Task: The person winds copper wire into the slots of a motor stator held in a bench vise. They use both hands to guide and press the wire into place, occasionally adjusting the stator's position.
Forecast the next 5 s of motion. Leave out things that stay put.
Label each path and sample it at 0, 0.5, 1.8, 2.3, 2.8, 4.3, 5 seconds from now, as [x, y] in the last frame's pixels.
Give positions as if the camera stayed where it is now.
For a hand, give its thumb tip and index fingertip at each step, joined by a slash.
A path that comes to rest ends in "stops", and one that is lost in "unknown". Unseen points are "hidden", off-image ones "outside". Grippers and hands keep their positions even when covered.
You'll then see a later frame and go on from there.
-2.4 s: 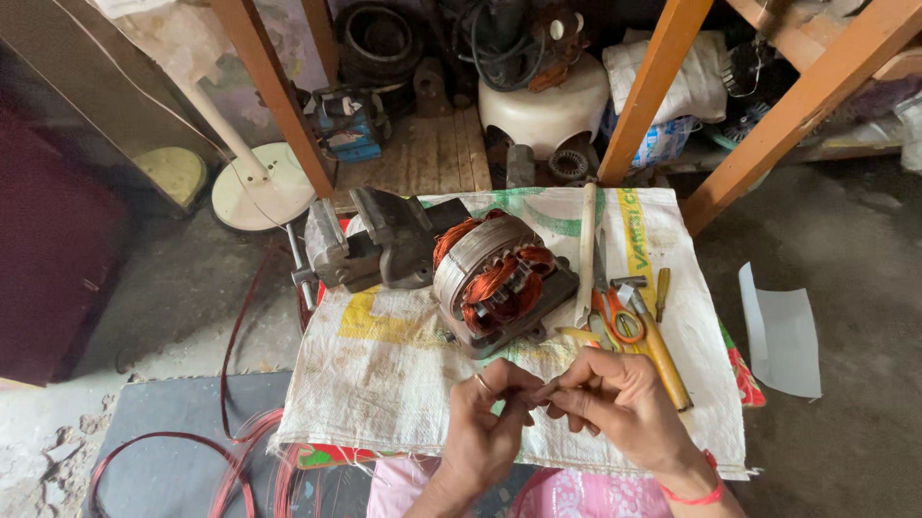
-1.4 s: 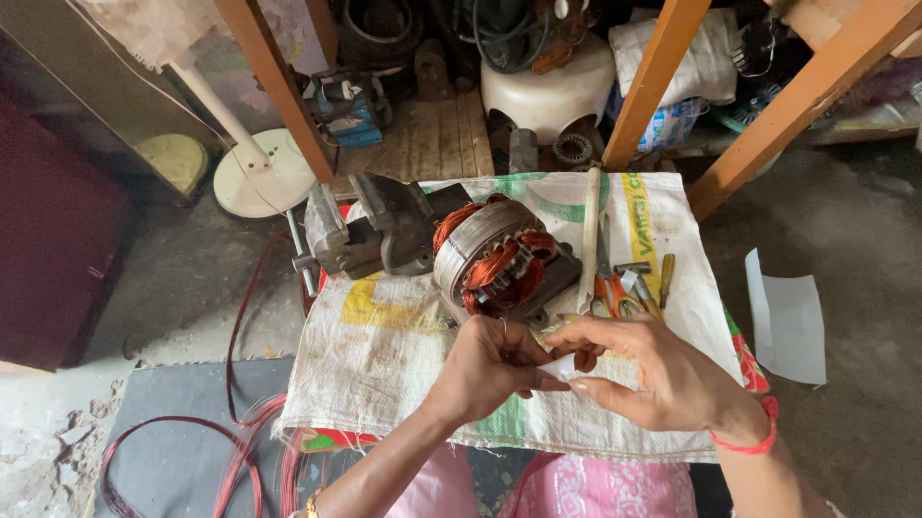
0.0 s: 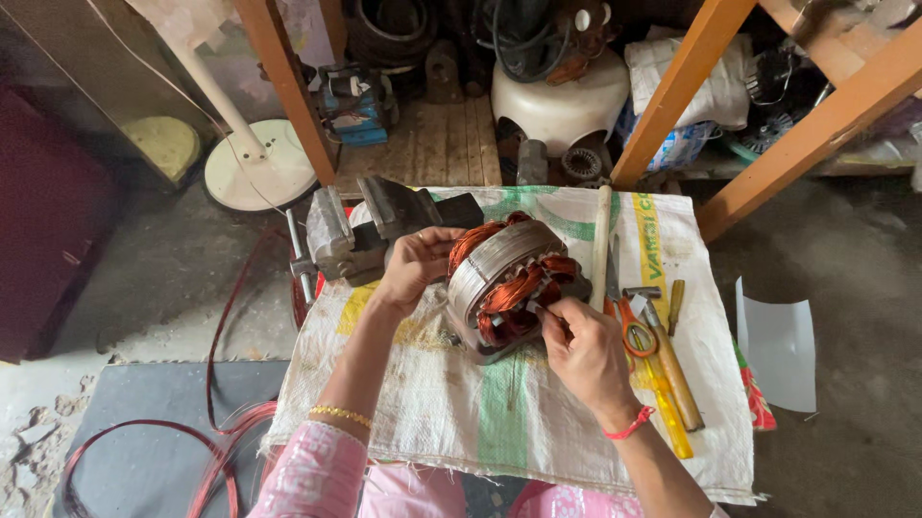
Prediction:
left hand: [457, 264]/[462, 236] [492, 253]/[505, 237] [497, 246]/[506, 240] [494, 245]/[505, 244] [499, 246]/[497, 255] [499, 257]/[507, 249] [496, 254]/[503, 249]
right hand: [545, 312]/[552, 315] [549, 301]/[551, 305] [541, 308]/[545, 311] [533, 309]/[531, 299] [534, 306]/[534, 300] [526, 313]/[537, 306] [543, 322]/[542, 306]

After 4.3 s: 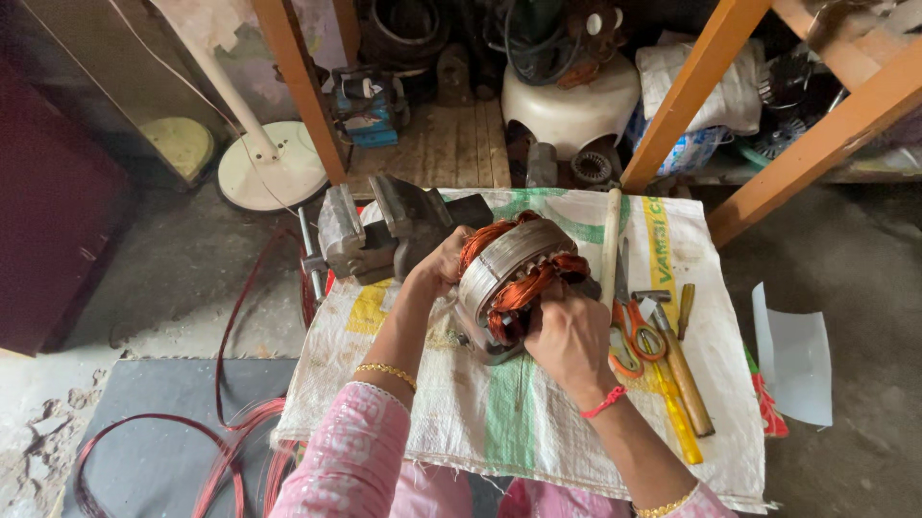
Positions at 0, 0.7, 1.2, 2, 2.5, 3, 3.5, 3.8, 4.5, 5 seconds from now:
right hand: [531, 315]/[542, 308] [548, 324]/[547, 308] [550, 325]/[549, 310] [548, 327]/[552, 311] [552, 328]/[549, 318] [528, 320]/[541, 305] [562, 320]/[551, 306] [558, 308]/[541, 301] [554, 310]/[537, 307] [553, 317]/[533, 306]

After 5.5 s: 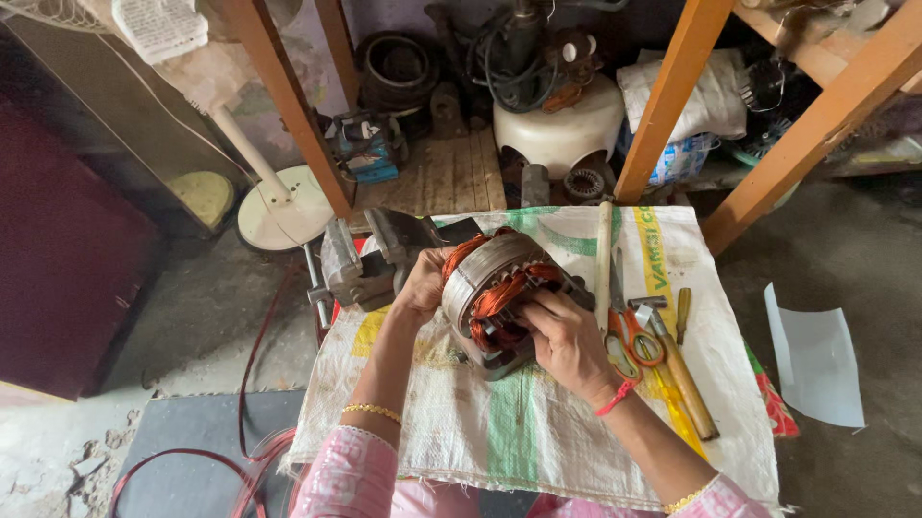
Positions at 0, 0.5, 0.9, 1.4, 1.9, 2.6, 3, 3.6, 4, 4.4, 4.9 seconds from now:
right hand: [534, 322]/[523, 310] [520, 335]/[515, 321] [507, 345]/[516, 328] [495, 350]/[513, 327] [514, 332]/[512, 328] [510, 330]/[509, 323] [523, 310]/[570, 271] [510, 318]/[530, 252] [509, 310]/[533, 254] [515, 312]/[518, 276] [515, 303]/[511, 285]

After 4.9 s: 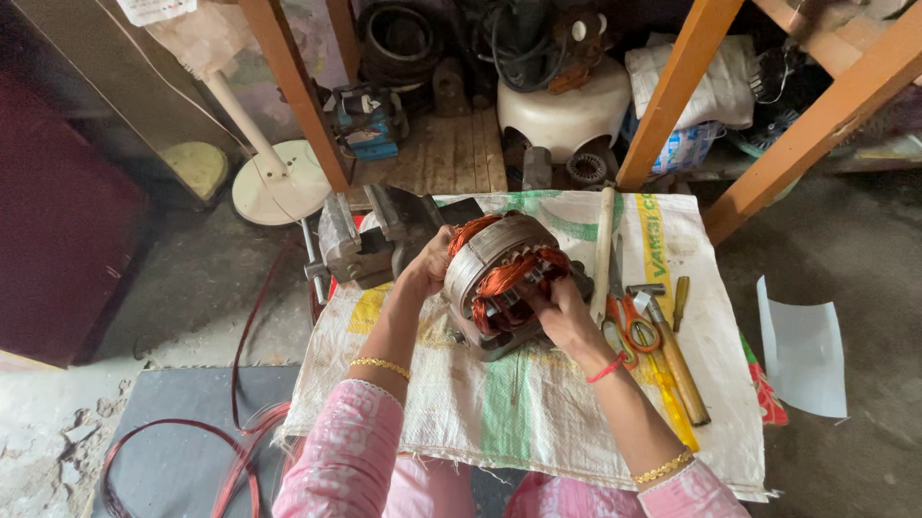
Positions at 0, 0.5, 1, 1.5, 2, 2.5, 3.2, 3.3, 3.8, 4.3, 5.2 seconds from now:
left hand: [481, 251]/[466, 236] [479, 250]/[467, 237] [472, 243]/[467, 234] [481, 251]/[474, 233] [484, 255]/[478, 234] [481, 258]/[477, 235] [481, 258]/[475, 232] [483, 259]/[474, 231] [488, 261]/[481, 239] [486, 259]/[482, 240] [459, 252]/[469, 244]
right hand: [522, 287]/[517, 269] [517, 290]/[517, 268] [513, 290]/[525, 263] [523, 297]/[515, 269] [528, 294]/[519, 271] [528, 297]/[526, 285] [519, 273]/[526, 251] [518, 271]/[528, 247] [519, 277]/[532, 252] [528, 298]/[524, 269] [516, 328]/[520, 318]

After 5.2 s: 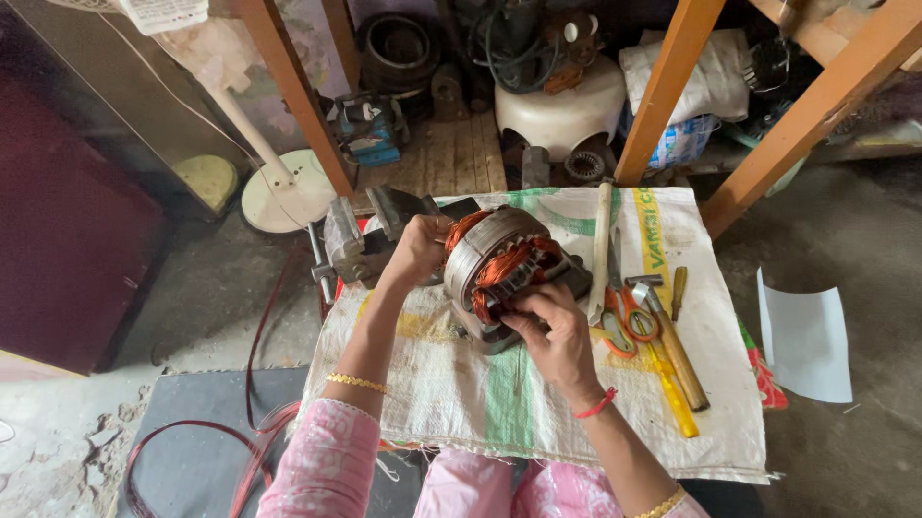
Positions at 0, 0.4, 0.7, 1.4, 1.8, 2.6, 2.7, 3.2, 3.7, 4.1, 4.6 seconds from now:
left hand: [455, 248]/[464, 239] [450, 204]/[486, 211] [441, 199]/[473, 196] [453, 175]/[492, 207] [474, 183]/[483, 188] [445, 223]/[462, 244] [441, 225]/[460, 245] [452, 233]/[466, 240] [470, 271]/[477, 253] [483, 264]/[485, 251] [484, 260]/[488, 234]
right hand: [507, 315]/[512, 306] [509, 287]/[503, 283] [502, 284]/[490, 276] [536, 274]/[569, 227] [547, 253]/[530, 202] [555, 252]/[567, 200] [561, 265]/[571, 229] [523, 278]/[523, 276] [523, 277]/[528, 282] [524, 280]/[522, 285] [536, 298]/[530, 290]

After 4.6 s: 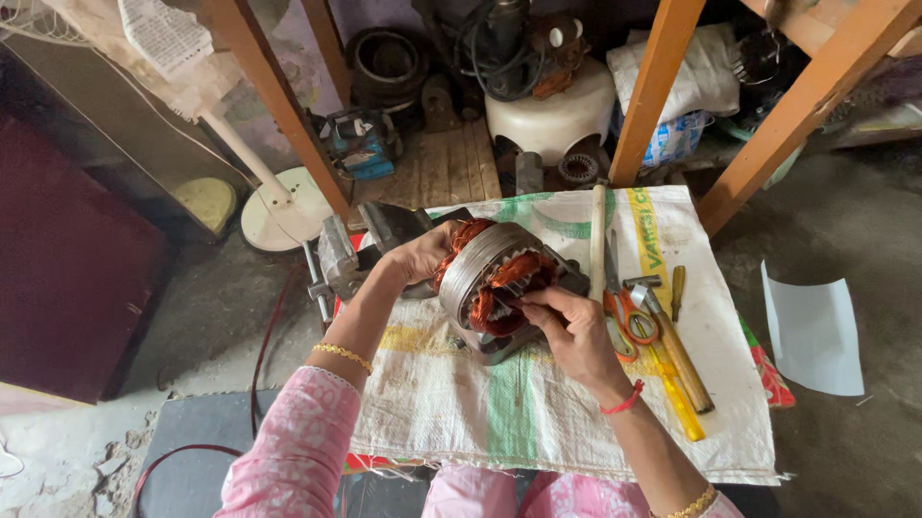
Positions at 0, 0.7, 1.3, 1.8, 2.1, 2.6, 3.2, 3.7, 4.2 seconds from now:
left hand: [474, 271]/[478, 245] [470, 274]/[478, 249] [476, 276]/[478, 242] [474, 277]/[472, 250] [473, 268]/[474, 260] [508, 200]/[469, 167] [534, 222]/[517, 216] stops
right hand: [525, 308]/[519, 300] [506, 297]/[517, 295] [527, 319]/[531, 312] [530, 319]/[524, 308] [533, 320]/[547, 286] [540, 353]/[549, 333] [524, 359]/[531, 356] [551, 348]/[554, 332] [491, 336]/[495, 291]

